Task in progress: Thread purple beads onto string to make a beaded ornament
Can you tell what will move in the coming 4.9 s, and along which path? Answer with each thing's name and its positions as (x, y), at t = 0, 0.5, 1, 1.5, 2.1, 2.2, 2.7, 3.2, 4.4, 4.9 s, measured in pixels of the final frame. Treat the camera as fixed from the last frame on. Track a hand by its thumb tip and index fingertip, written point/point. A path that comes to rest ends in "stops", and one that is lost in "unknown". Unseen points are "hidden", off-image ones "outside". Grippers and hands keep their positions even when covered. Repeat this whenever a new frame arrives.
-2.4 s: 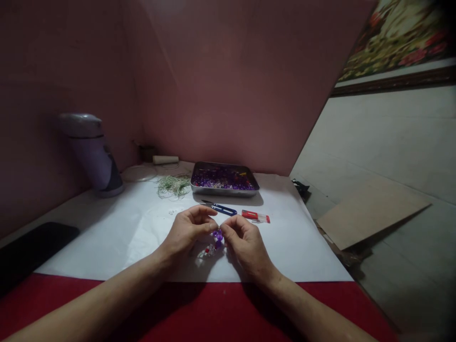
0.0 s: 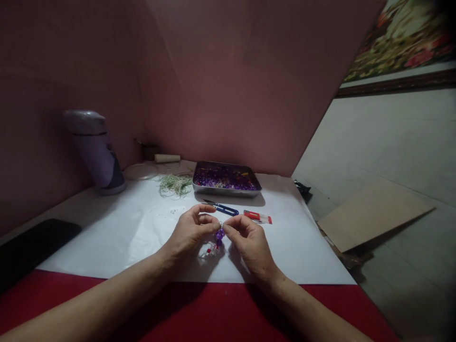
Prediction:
left hand: (223, 224)/(214, 211) (225, 224)/(215, 212) (223, 224)/(215, 213) (223, 226)/(216, 215) (224, 229)/(220, 218) (226, 229)/(220, 219) (223, 228)/(221, 229) stops
right hand: (224, 225)/(226, 229) (225, 224)/(226, 229) (224, 231)/(225, 239) (223, 231)/(224, 240) (224, 228)/(224, 233) (224, 227)/(223, 233) (225, 227)/(226, 233) (227, 223)/(229, 228) (223, 228)/(221, 231) (222, 227)/(223, 231)

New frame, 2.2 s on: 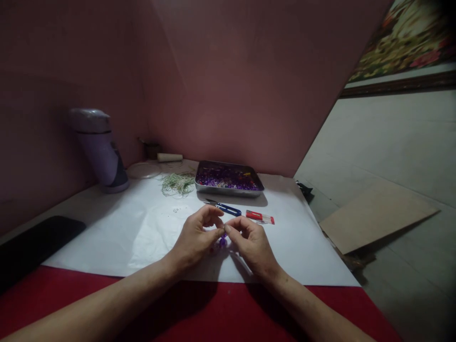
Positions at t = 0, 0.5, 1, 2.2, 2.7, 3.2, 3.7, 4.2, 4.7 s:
left hand: (229, 228)/(223, 218) (226, 227)/(224, 228) (222, 226)/(222, 228) (225, 225)/(221, 228) (225, 227)/(224, 230) (225, 224)/(224, 225) (221, 222)/(222, 225) (228, 224)/(224, 227) (222, 224)/(223, 229)

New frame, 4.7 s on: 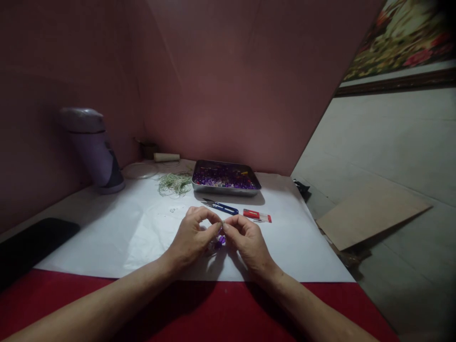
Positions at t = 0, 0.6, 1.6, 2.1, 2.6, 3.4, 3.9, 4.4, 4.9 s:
left hand: (218, 224)/(220, 228) (220, 224)/(218, 229) (225, 223)/(218, 228) (226, 224)/(218, 225) (223, 224)/(217, 220) (223, 226)/(218, 217) (224, 229)/(218, 218) (221, 227)/(215, 215) (220, 226)/(213, 214)

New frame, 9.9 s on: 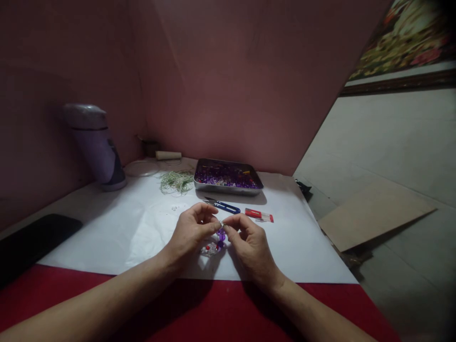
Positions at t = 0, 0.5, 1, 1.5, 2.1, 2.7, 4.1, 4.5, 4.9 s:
left hand: (223, 224)/(216, 213) (224, 225)/(217, 214) (224, 224)/(217, 214) (217, 224)/(220, 210) (215, 224)/(227, 214) (219, 222)/(229, 219) (224, 228)/(217, 214) stops

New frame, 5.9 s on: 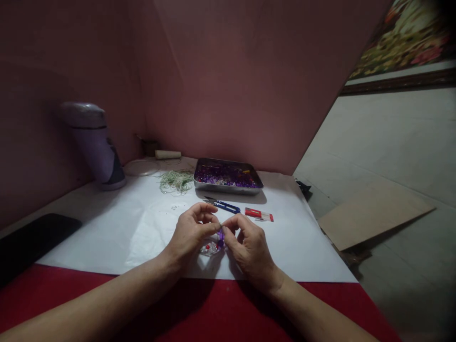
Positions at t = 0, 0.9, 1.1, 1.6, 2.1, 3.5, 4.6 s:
left hand: (221, 226)/(216, 212) (220, 223)/(219, 213) (219, 224)/(219, 214) (219, 226)/(222, 215) (222, 223)/(224, 222) (229, 228)/(226, 229) (228, 226)/(225, 228)

